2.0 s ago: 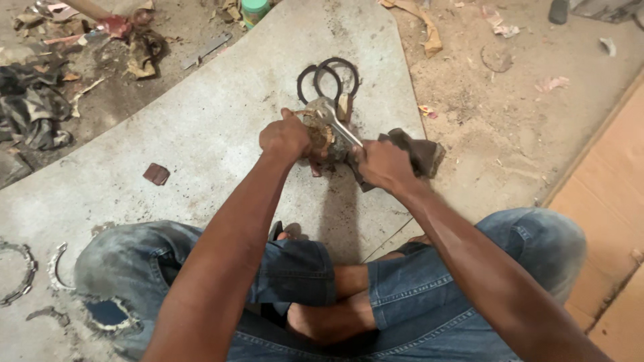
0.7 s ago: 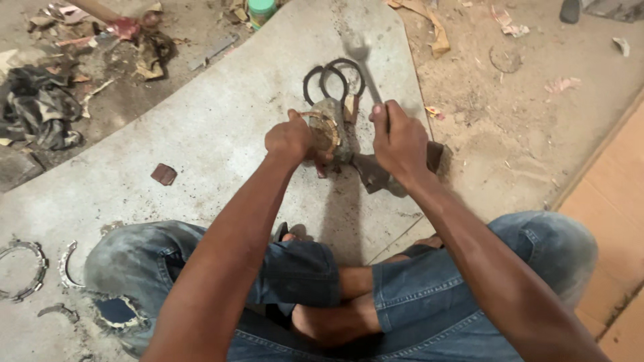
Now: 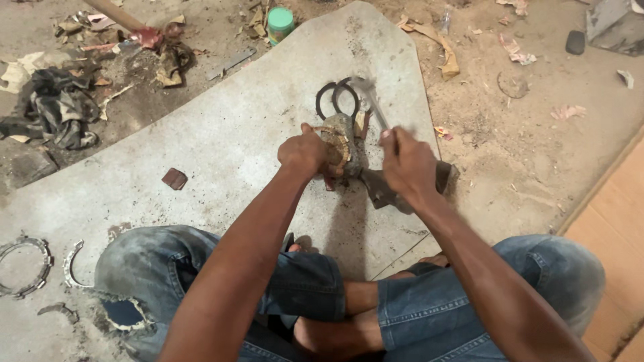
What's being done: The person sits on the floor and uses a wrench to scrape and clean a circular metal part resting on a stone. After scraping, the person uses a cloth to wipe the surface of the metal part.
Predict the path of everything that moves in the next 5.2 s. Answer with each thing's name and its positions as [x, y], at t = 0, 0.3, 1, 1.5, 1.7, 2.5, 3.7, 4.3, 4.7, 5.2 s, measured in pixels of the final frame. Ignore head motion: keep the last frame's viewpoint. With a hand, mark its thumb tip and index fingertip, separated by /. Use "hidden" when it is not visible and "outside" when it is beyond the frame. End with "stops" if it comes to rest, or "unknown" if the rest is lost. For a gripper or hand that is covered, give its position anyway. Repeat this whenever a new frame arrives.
steel open-end wrench: [382, 122] [373, 134] [379, 144] [371, 160] [387, 139] [369, 158] [368, 162] [376, 146] [369, 151] [376, 147]
left hand: [317, 151]/[300, 122] [320, 153]/[300, 120] [318, 157]/[297, 126] [320, 157]/[302, 133] [318, 155]/[300, 132] [322, 162]/[303, 134] [339, 179]/[302, 119] [345, 177]/[307, 125] [346, 177]/[309, 128] [347, 179]/[310, 132]
right hand: [385, 138]/[384, 147] [380, 149]/[385, 162] [381, 158]/[387, 175] [374, 161]/[383, 176] [385, 151]/[390, 163] [375, 167]/[386, 182] [371, 169]/[382, 178] [380, 153]/[385, 163] [376, 154]/[391, 173] [376, 156]/[388, 175]

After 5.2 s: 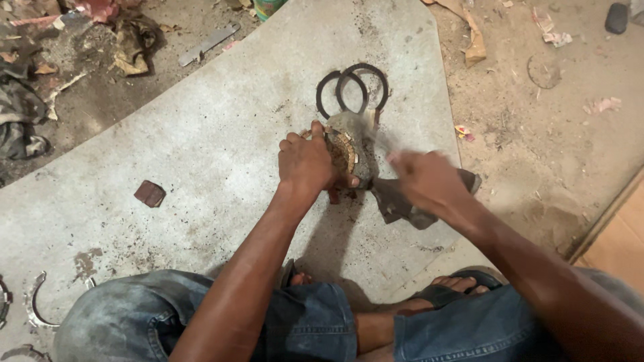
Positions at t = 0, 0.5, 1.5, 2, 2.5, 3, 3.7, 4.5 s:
steel open-end wrench: [390, 149] [387, 135] [396, 134] [389, 144] [379, 160] [401, 132] [391, 139] [380, 152]
left hand: [356, 188]/[310, 126] [354, 189]/[310, 127] [354, 185]/[309, 127] [354, 186]/[311, 127] [354, 185]/[310, 127] [356, 186]/[310, 127] [345, 175]/[312, 129] [330, 180]/[312, 104]
right hand: [390, 161]/[403, 182] [391, 151]/[402, 177] [389, 151]/[405, 176] [393, 150]/[407, 175] [379, 161]/[393, 173] [401, 148]/[406, 171] [387, 156]/[401, 178] [385, 163]/[396, 168]

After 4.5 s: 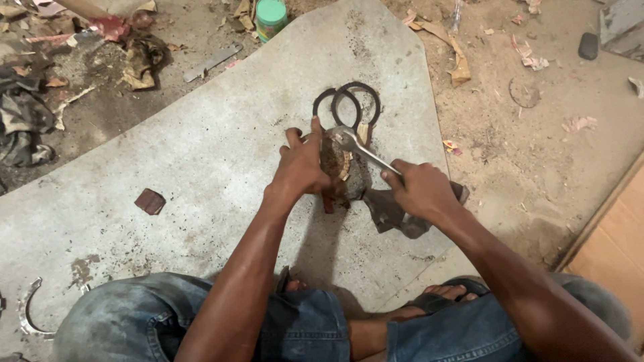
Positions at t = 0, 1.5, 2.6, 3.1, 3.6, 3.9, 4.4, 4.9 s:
steel open-end wrench: [378, 163] [383, 162] [386, 164] [418, 130] [381, 168] [391, 153] [395, 150] [422, 126]
left hand: [331, 190]/[313, 118] [354, 181]/[308, 126] stops
right hand: [384, 174]/[393, 179] [394, 170]/[398, 185] [396, 170]/[403, 185] [416, 150]/[412, 163] [393, 168]/[401, 187] [391, 162]/[399, 179] [403, 157]/[403, 170] [413, 142]/[409, 159]

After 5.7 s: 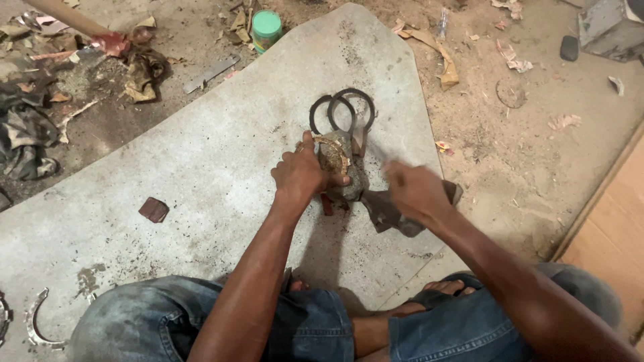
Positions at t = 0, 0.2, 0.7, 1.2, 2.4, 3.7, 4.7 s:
steel open-end wrench: [382, 156] [390, 141] [382, 159] [381, 165] [383, 160] [388, 154] [380, 166]
right hand: [382, 166]/[390, 179] [394, 157]/[396, 169] [381, 167]/[389, 185] stops

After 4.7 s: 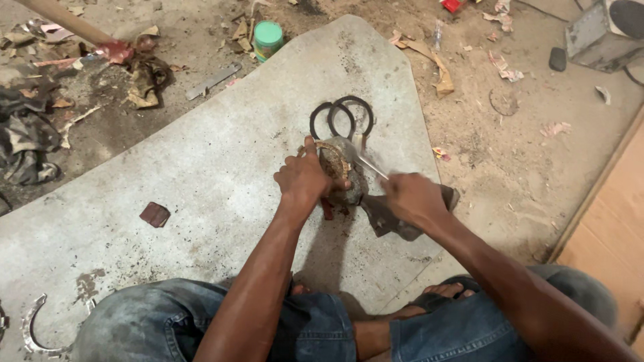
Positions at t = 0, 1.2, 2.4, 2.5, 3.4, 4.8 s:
steel open-end wrench: [376, 170] [388, 152] [375, 171] [390, 155] [382, 167] [390, 152]
right hand: [378, 174]/[389, 193] [392, 167]/[398, 190] [380, 178]/[400, 197] [388, 164]/[401, 189] [384, 172]/[401, 193] [383, 168]/[397, 190]

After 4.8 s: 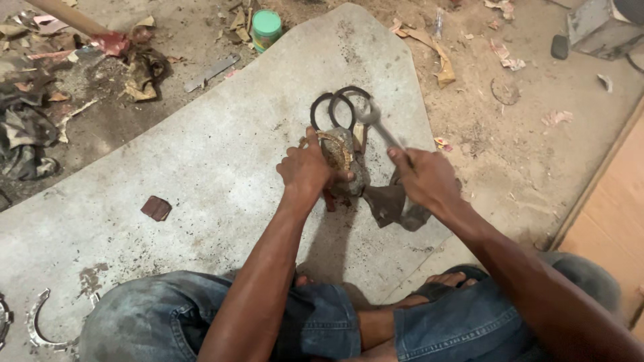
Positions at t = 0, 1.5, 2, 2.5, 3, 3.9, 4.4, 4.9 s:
steel open-end wrench: [391, 143] [386, 153] [391, 145] [382, 149] [389, 133] [380, 132] [372, 157] [390, 141]
right hand: [384, 158]/[399, 181] [391, 161]/[402, 181] [389, 160]/[391, 174] [389, 156]/[394, 171] [388, 151]/[388, 164] [383, 147]/[393, 170] [376, 163]/[393, 182] [391, 159]/[393, 175]

